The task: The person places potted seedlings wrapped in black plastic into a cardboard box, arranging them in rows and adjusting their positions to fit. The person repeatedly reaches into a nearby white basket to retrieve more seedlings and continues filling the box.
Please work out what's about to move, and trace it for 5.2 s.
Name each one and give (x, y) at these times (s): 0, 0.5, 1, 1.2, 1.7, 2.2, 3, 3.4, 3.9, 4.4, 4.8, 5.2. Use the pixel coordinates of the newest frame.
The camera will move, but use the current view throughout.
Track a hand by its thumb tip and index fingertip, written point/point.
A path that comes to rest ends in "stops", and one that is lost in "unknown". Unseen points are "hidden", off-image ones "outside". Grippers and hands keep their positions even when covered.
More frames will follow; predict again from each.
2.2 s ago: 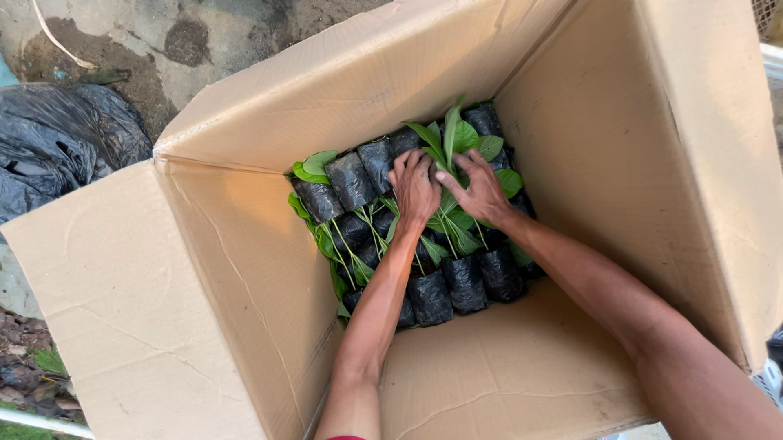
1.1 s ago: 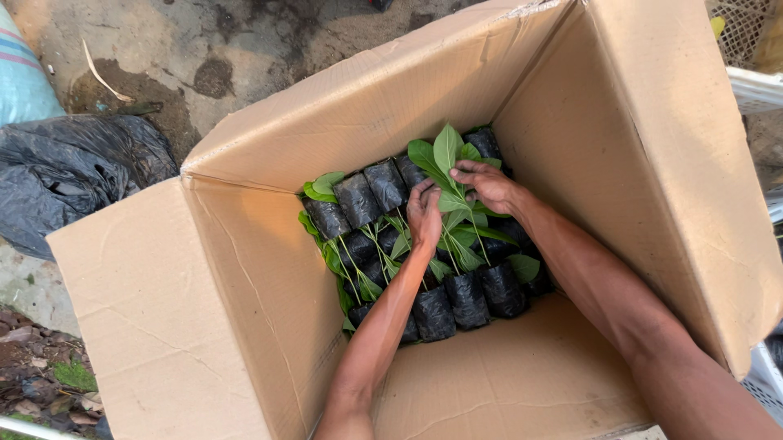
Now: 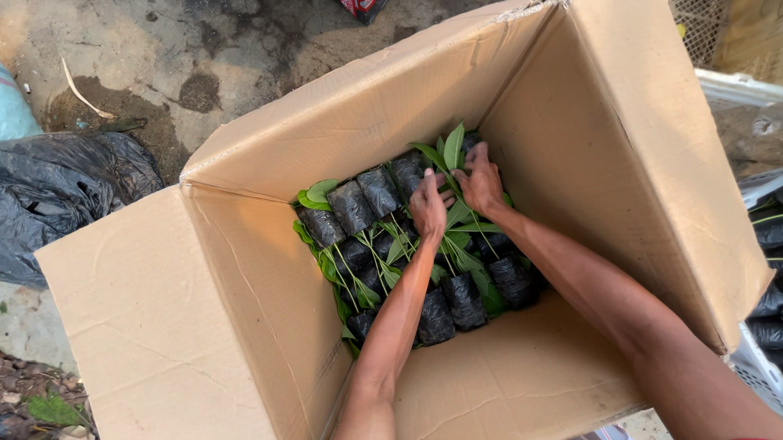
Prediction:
left hand: (428, 173)/(441, 174) (457, 194)/(442, 172) (465, 197)/(438, 182) (451, 194)/(437, 194) (456, 187)/(455, 193) (454, 185)/(448, 188) (451, 182)/(450, 176) (437, 169)/(435, 156) (435, 181)/(424, 146) (437, 176)/(450, 162) (459, 185)/(450, 165) (469, 191)/(444, 168)
right hand: (459, 171)/(473, 157) (456, 177)/(462, 171) (461, 174)/(459, 170) (465, 173)/(464, 168) (459, 171)/(468, 165) (459, 165)/(454, 177) (456, 183)/(463, 179) (451, 170)/(462, 153) (449, 178)/(444, 172) (450, 176)/(458, 164) (462, 170)/(470, 155) (493, 280)/(515, 228)

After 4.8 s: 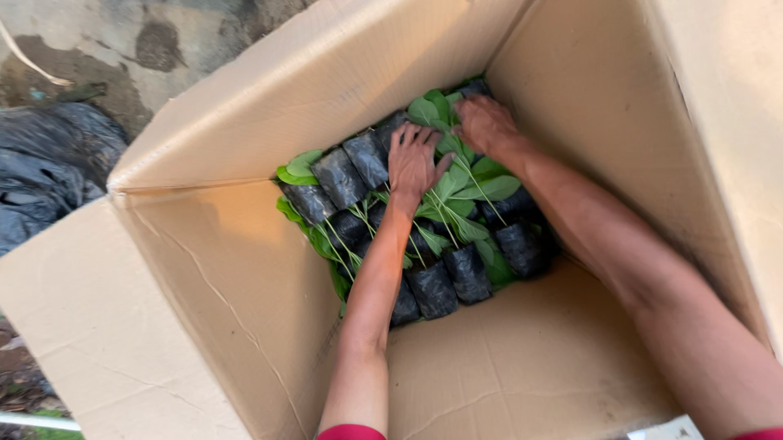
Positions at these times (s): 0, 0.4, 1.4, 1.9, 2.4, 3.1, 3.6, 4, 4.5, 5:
seedling in black plastic bag: (521, 249) (526, 254) (497, 258) (495, 252) (481, 270) stops
seedling in black plastic bag: hidden hidden hidden hidden hidden outside outside outside (424, 169) (412, 126)
left hand: (453, 155)/(440, 132) (464, 161)/(434, 136) (461, 166)/(432, 134) (474, 173)/(427, 128) (476, 184)/(427, 132) (463, 201)/(419, 146) (466, 202)/(426, 147) (436, 173)/(394, 143) (412, 158)/(409, 142) (417, 168)/(409, 156)
right hand: (456, 135)/(463, 115) (497, 253)/(520, 192) (491, 278)/(506, 258) (500, 279)/(504, 260) (511, 254)/(511, 232) outside outside outside (417, 184)/(387, 138) (443, 143)/(414, 143)

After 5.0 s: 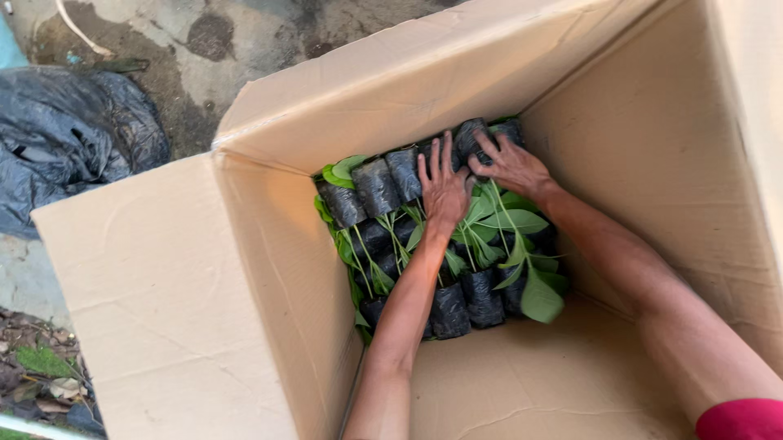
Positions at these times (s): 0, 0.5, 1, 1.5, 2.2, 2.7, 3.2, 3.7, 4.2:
seedling in black plastic bag: (472, 141) (483, 138) (474, 133) (465, 129) (463, 154) stops
left hand: (472, 179)/(467, 167) (471, 172)/(465, 158) (462, 171)/(458, 135) (464, 175)/(441, 130) (469, 241)/(466, 232) (482, 255)/(478, 253) (485, 252)/(481, 248) (495, 261)/(497, 248) (500, 265)/(498, 248)
right hand: (498, 162)/(472, 157) (477, 150)/(503, 132) (463, 149)/(491, 113) (454, 144)/(487, 111) (557, 254)/(560, 247) (492, 268)/(506, 253) (502, 281)/(517, 263) (516, 279)/(531, 262) (498, 264)/(508, 260)

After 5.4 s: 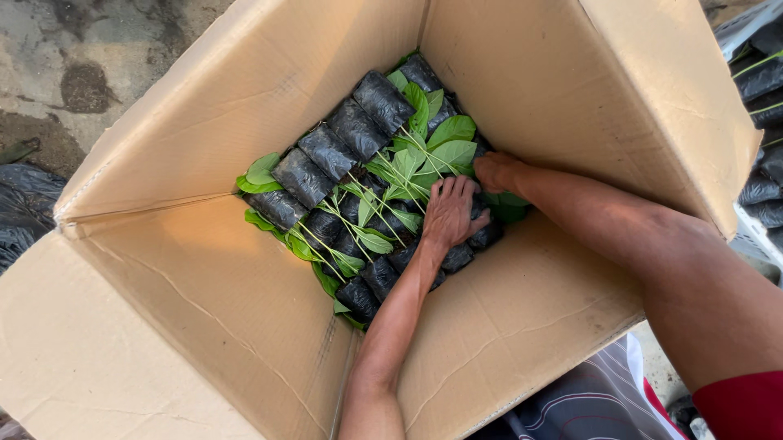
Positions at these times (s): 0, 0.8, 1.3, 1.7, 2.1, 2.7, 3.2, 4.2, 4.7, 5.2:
seedling in black plastic bag: outside outside outside outside outside (512, 205) (519, 215) (516, 217) (503, 212) (519, 217)
left hand: (488, 214)/(475, 186) (493, 210)/(474, 190) (496, 209)/(484, 186) (494, 208)/(483, 186) (482, 211)/(472, 194) (493, 234)/(469, 198) (495, 243)/(468, 184) (477, 205)/(468, 181) (428, 127)/(424, 119) (417, 120)/(422, 81)
right hand: (495, 186)/(493, 181) (593, 146)/(599, 141) outside outside outside (496, 213)/(495, 164) (508, 227)/(511, 198) (479, 180)/(489, 161) (444, 116)/(444, 118) (429, 129)/(427, 128)

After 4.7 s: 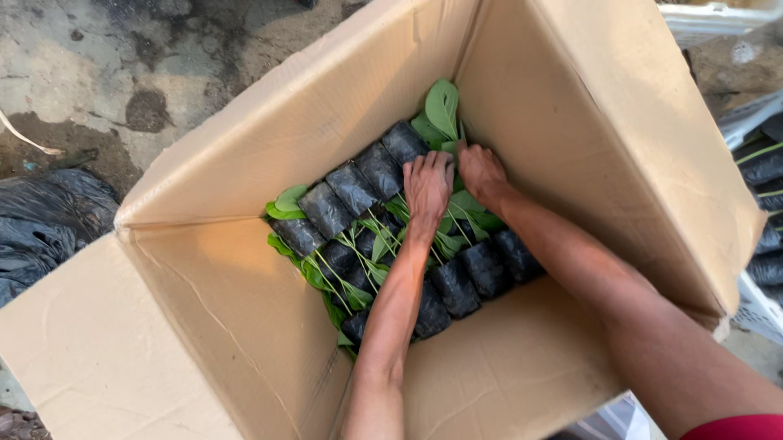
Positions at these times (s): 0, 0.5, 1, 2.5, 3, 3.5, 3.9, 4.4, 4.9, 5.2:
seedling in black plastic bag: outside outside outside outside (712, 365) (695, 364) (682, 363) stops
seedling in black plastic bag: outside outside outside outside outside outside outside outside outside (484, 264)
left hand: (451, 166)/(448, 158) (440, 156)/(448, 121) (444, 160)/(435, 136) (448, 170)/(430, 143) (444, 158)/(430, 144) (433, 152)/(422, 136) (438, 157)/(426, 131) (446, 151)/(434, 129) (449, 153)/(432, 134) (447, 151)/(435, 140)
right hand: (466, 156)/(466, 156) (451, 166)/(448, 165) outside outside (701, 348)/(742, 396) (739, 158)/(746, 152) (726, 167)/(724, 157) (759, 181)/(766, 175) outside (619, 228)/(626, 237)

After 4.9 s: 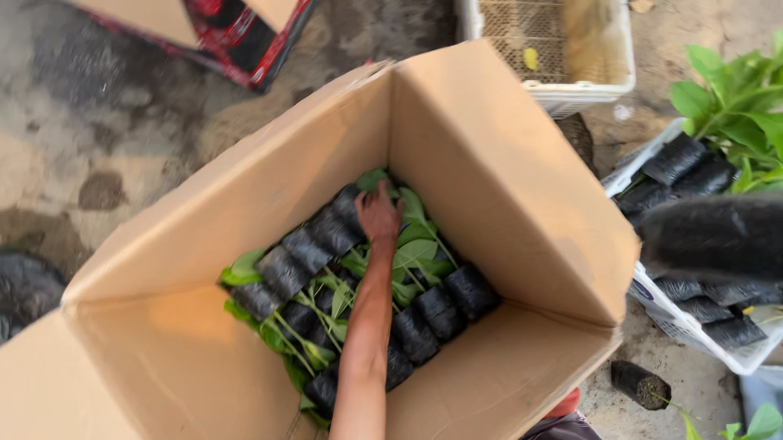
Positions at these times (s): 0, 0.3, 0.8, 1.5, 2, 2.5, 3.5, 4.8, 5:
seedling in black plastic bag: (350, 208) (350, 208) (350, 208) (358, 196) (366, 196) (373, 201) (368, 210) stops
seedling in black plastic bag: (712, 238) (420, 275) (377, 195) (380, 187) (381, 180) (390, 185) (393, 193) stops
left hand: (401, 201)/(385, 185) (399, 199)/(388, 190) (379, 201)/(365, 178) (380, 208)/(369, 187) (383, 206)/(372, 185) (385, 207)/(374, 187) (432, 263)/(437, 251) (436, 255)/(441, 249) (438, 258)/(445, 254)
right hand: (669, 207)/(674, 218) (529, 252)/(536, 260) (417, 191)/(425, 199) (400, 217)/(393, 165) (404, 203)/(403, 164) (417, 200)/(417, 178) (465, 262)/(465, 264) (449, 273)/(453, 257) (459, 274)/(457, 256)

